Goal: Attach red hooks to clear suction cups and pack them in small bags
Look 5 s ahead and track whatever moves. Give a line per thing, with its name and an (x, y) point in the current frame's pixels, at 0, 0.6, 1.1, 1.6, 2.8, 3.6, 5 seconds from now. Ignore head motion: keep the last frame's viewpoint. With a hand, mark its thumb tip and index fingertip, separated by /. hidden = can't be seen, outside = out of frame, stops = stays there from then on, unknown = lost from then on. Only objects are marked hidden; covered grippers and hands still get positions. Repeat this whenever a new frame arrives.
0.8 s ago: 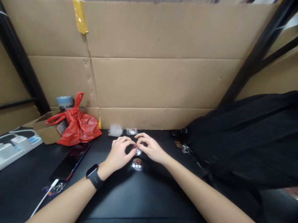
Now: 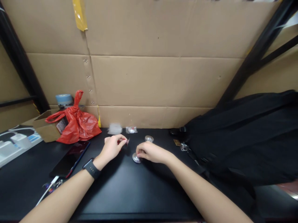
clear suction cup: (127, 142) (132, 144) (137, 140) (137, 140) (148, 146) (143, 148) (134, 142)
clear suction cup: (137, 157) (133, 144) (139, 140) (139, 140) (149, 146) (144, 148) hidden
small red hook: (125, 141) (129, 141) (133, 142) (133, 142) hidden hidden hidden
small red hook: (138, 154) (139, 146) (140, 140) (140, 139) (148, 145) (143, 146) (136, 141)
left hand: (127, 141)/(127, 144) (131, 143)/(132, 145) (119, 138)/(120, 139) (114, 137)/(116, 136) (138, 162)/(142, 154) (139, 164)/(142, 157) (129, 146)/(129, 148)
right hand: (138, 154)/(138, 158) (133, 142)/(133, 139) (135, 145)/(136, 138) (137, 145)/(137, 138) (148, 153)/(144, 147) (145, 155)/(140, 148) (141, 147)/(140, 146)

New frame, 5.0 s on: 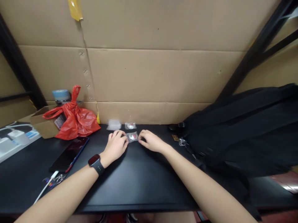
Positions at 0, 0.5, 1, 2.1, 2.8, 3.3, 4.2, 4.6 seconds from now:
clear suction cup: (133, 137) (133, 141) (132, 139) (135, 138) (143, 130) (140, 125) stops
clear suction cup: hidden hidden hidden (148, 139) (150, 145) (150, 145) (150, 134) (145, 129)
small red hook: (134, 136) (136, 142) (135, 140) (132, 137) (143, 129) hidden hidden hidden
small clear plastic bag: (132, 137) (133, 141) (132, 139) (133, 139) (142, 130) (140, 125) stops
left hand: (127, 141)/(128, 143) (128, 141)/(131, 137) (127, 141)/(130, 132) (125, 146)/(134, 141) (122, 139)/(127, 137) (113, 135)/(116, 135) (115, 138)/(116, 140) (118, 133)/(119, 134)
right hand: (140, 142)/(139, 142) (138, 140)/(139, 139) (137, 140)/(135, 134) (149, 145)/(144, 136) (141, 134)/(141, 134) (145, 136)/(144, 132) (148, 135)/(148, 132) (143, 133)/(143, 129)

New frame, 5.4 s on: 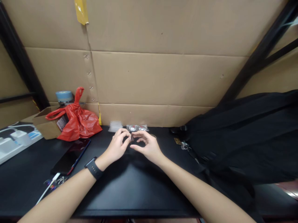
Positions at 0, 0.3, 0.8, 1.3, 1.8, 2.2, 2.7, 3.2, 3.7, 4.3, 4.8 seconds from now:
clear suction cup: (132, 139) (132, 139) (134, 140) (133, 139) (134, 147) (140, 153) stops
clear suction cup: hidden hidden (152, 138) (152, 138) (152, 138) (152, 138) (151, 138) (142, 133) (134, 137) stops
small red hook: (130, 138) hidden hidden hidden (136, 146) (142, 152) stops
small red hook: hidden hidden hidden hidden hidden hidden hidden (124, 136) (131, 138) hidden hidden
left hand: (130, 138)/(131, 141) (130, 139)/(131, 141) (131, 139)/(132, 140) (131, 138)/(131, 140) (125, 139)/(129, 138) (118, 140)/(120, 141) (118, 140)/(118, 142) (124, 137)/(122, 139) (132, 138)/(132, 140) (134, 137)/(134, 139) (132, 139)/(133, 139)
right hand: (131, 147)/(133, 135) (131, 148)/(134, 138) (135, 140)/(133, 143) (135, 140)/(134, 144) (137, 144)/(138, 148) (146, 141)/(145, 140) (151, 139)/(150, 137) (143, 139)/(142, 133) (134, 146)/(134, 134) (133, 146)/(136, 136) (133, 145)/(136, 137)

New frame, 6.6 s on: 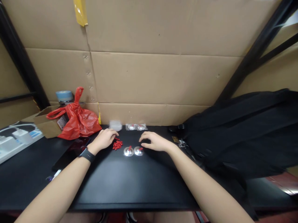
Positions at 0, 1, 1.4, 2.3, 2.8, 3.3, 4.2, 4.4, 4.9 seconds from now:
clear suction cup: (139, 151) (139, 151) (140, 151) (135, 137) (135, 137) (145, 142) (149, 138) (150, 142) (145, 142)
clear suction cup: (129, 151) (129, 151) (129, 152) (132, 137) (134, 138) (142, 142) (146, 138) (148, 142) (143, 143)
small red hook: (141, 149) (141, 148) hidden hidden hidden (146, 141) (150, 137) (150, 141) hidden
small red hook: (130, 148) (130, 148) (130, 144) (130, 135) (131, 138) (139, 146) (145, 139) hidden hidden
small clear plastic bag: hidden (122, 126) (129, 132) (129, 132) (129, 132) (130, 136) (139, 140) (138, 139) (137, 139)
left hand: (116, 136)/(119, 137) (120, 135)/(126, 131) (131, 148)/(132, 145) (131, 136)/(130, 137) (131, 139)/(132, 139) (131, 150)/(132, 146) (132, 154)/(141, 152) (135, 156)/(141, 151) (135, 157)/(141, 151)
right hand: (142, 146)/(139, 144) (142, 151)/(140, 152) (143, 149)/(142, 152) (134, 136)/(136, 138) (134, 139)/(134, 132) (143, 149)/(138, 142) (145, 144)/(143, 140) (147, 151)/(146, 145) (142, 152)/(143, 146)

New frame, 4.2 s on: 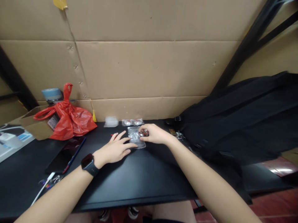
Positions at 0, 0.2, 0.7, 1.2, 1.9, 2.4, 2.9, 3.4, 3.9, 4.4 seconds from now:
clear suction cup: (145, 133) (147, 137) (142, 138) (138, 134) hidden hidden hidden hidden hidden hidden
clear suction cup: (142, 133) (145, 137) (140, 138) (137, 134) (133, 134) (132, 136) (132, 137) stops
left hand: (129, 151)/(137, 147) (132, 152)/(138, 146) (131, 153)/(137, 147) (133, 154)/(138, 148) (126, 141)/(129, 138) (125, 140)/(131, 139) (129, 142)/(130, 139) (130, 141)/(129, 142) (128, 138)/(124, 143) (132, 144)/(131, 138)
right hand: (142, 139)/(140, 135) (144, 146)/(143, 140) (139, 147)/(140, 141) (138, 140)/(136, 135) (141, 141)/(137, 139) (140, 141)/(138, 141) (140, 138)/(139, 139) (139, 135)/(140, 137) (140, 136)/(141, 136) (136, 143)/(133, 139)

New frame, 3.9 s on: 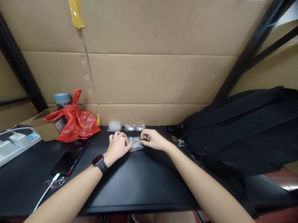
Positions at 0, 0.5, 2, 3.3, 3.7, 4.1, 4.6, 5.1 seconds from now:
clear suction cup: (135, 144) (136, 143) (132, 141) (134, 137) (154, 128) (151, 128) (149, 127) (149, 127)
small clear plastic bag: (135, 144) (136, 143) (132, 141) (133, 136) (154, 127) (151, 128) stops
small clear plastic bag: (135, 150) (135, 150) (135, 150) (135, 150) (134, 139) (135, 142) (129, 134) (127, 135)
left hand: (131, 143)/(127, 148) (135, 149)/(134, 143) (130, 144)/(129, 142) (127, 139)/(127, 131) (134, 151)/(138, 150) (135, 154)/(138, 150) (127, 140)/(128, 136) (114, 141)/(116, 141)
right hand: (143, 141)/(144, 141) (138, 149)/(136, 144) (132, 138)/(133, 137) (137, 138)/(137, 131) (159, 129)/(158, 123) (156, 129)/(154, 128) (151, 132)/(150, 130) (149, 139)/(146, 134)

